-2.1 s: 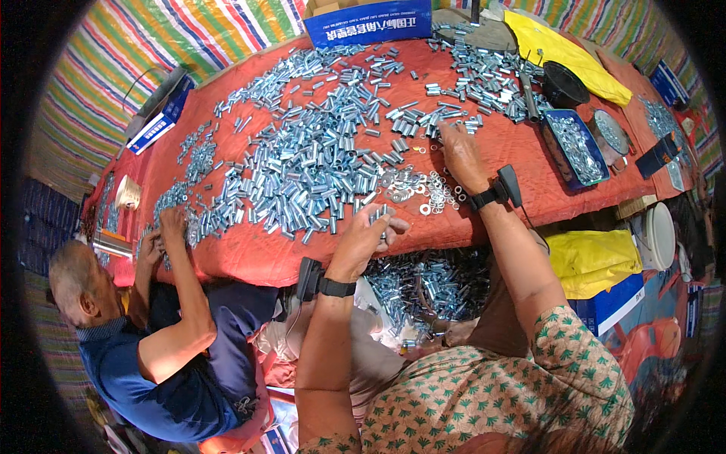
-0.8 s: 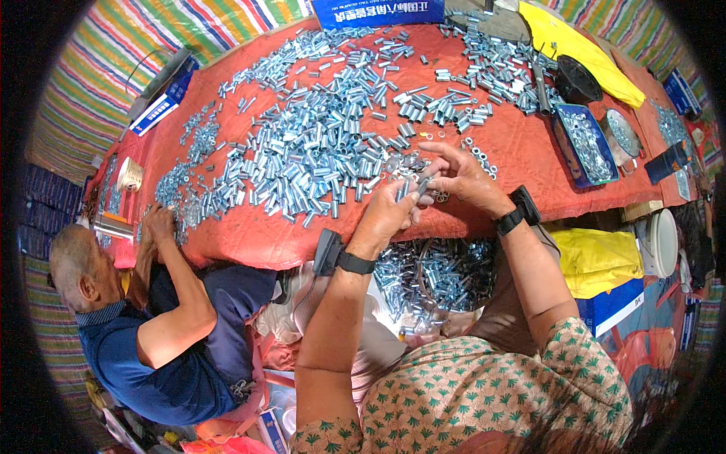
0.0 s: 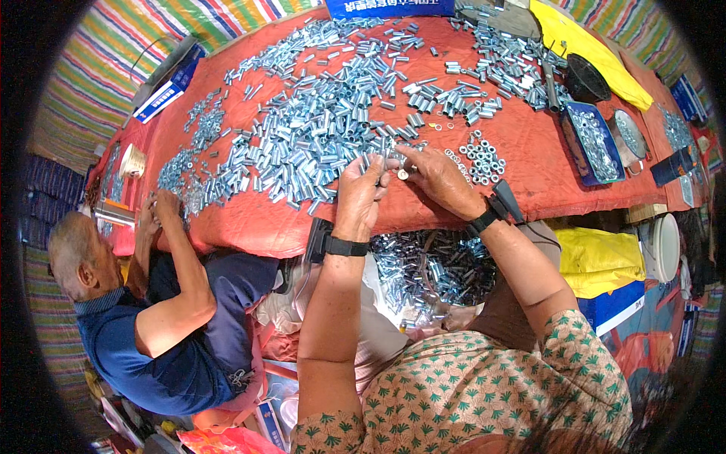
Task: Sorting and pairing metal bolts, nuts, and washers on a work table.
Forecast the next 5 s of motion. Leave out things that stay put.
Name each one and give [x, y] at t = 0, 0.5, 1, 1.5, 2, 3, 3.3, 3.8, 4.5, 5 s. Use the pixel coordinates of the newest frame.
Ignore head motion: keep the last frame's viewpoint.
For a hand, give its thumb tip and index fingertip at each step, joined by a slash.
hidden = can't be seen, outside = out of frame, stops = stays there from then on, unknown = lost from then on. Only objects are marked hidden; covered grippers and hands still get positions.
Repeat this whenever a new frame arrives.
handful of metal bolts: [374, 162] [379, 162] [408, 164] [407, 165] [401, 161] [426, 167] [425, 162] [425, 167] [434, 177] [429, 175]
left hand: [380, 155]/[383, 158] [383, 154]/[389, 157] [418, 162]/[420, 164] [418, 159]/[420, 159] [407, 152]/[411, 155] [441, 165]/[443, 166] [436, 159]/[437, 160] [439, 163]/[439, 165] [449, 181]/[449, 178] [443, 180]/[445, 177]
right hand: [410, 174]/[403, 147] [410, 172]/[401, 144] [435, 145]/[434, 115] [434, 157]/[426, 130] [441, 173]/[429, 148] [453, 154]/[447, 126] [478, 148]/[476, 120] [473, 169]/[459, 143] [466, 172]/[453, 134] [455, 170]/[450, 125]

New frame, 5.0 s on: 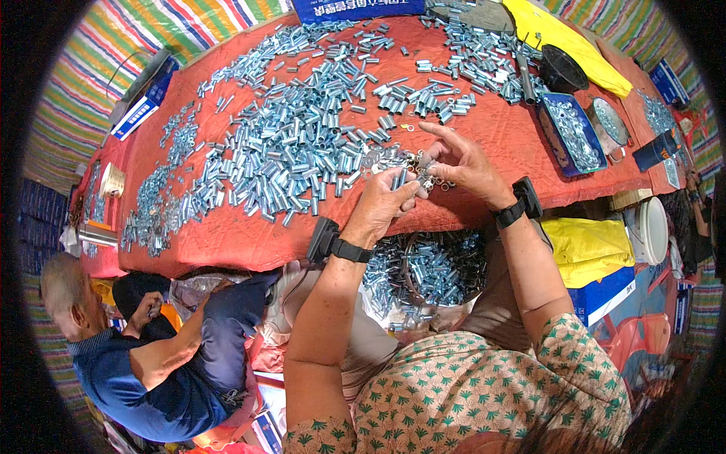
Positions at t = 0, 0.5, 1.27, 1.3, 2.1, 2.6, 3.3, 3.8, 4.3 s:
handful of metal bolts: [403, 178] [396, 176] [396, 185] [394, 185] [363, 185] [383, 158] [396, 174] [396, 172] [363, 154]
silver metal sleeve: hidden hidden hidden hidden hidden hidden [419, 151] [414, 158] [371, 145]
left hand: [417, 182]/[419, 179] [413, 180]/[413, 179] [411, 188]/[411, 185] [410, 189]/[411, 186] [376, 181]/[384, 180] [388, 159]/[395, 159] [406, 173]/[412, 176] [411, 168]/[416, 171] [368, 145]/[374, 151]
right hand: [428, 171]/[421, 126] [421, 173]/[422, 123] [419, 178]/[418, 130] [418, 178]/[417, 130] [430, 132]/[431, 108] [402, 104]/[401, 97] [427, 153]/[418, 130] [419, 161]/[412, 144] [409, 175]/[409, 164]

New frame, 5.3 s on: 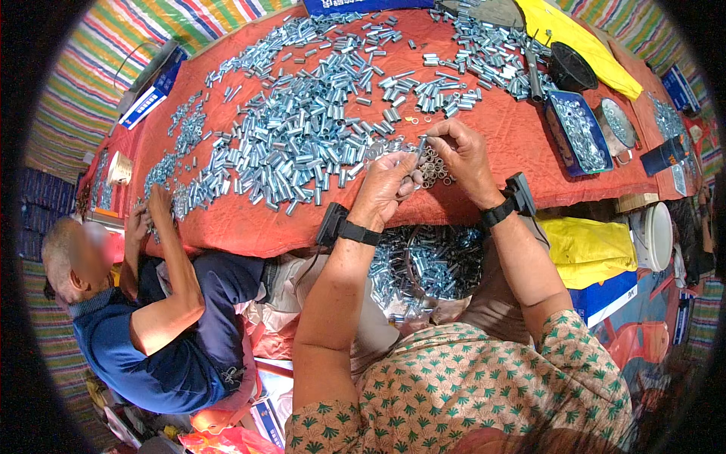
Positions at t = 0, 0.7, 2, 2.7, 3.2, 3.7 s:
handful of metal bolts: [413, 160] [396, 149] [414, 150] [398, 163] [412, 162] [411, 152]
silver metal sleeve: [420, 152] [401, 142] [421, 144] hidden hidden hidden
left hand: [413, 155]/[420, 162] [396, 145]/[402, 151] [418, 148]/[420, 154] [415, 156]/[416, 160] [428, 159]/[429, 166] [427, 154]/[427, 162]
right hand: [431, 140]/[432, 134] [422, 172]/[422, 167] [439, 144]/[443, 139] [431, 144]/[423, 134] [446, 136]/[439, 121] [440, 132]/[436, 102]

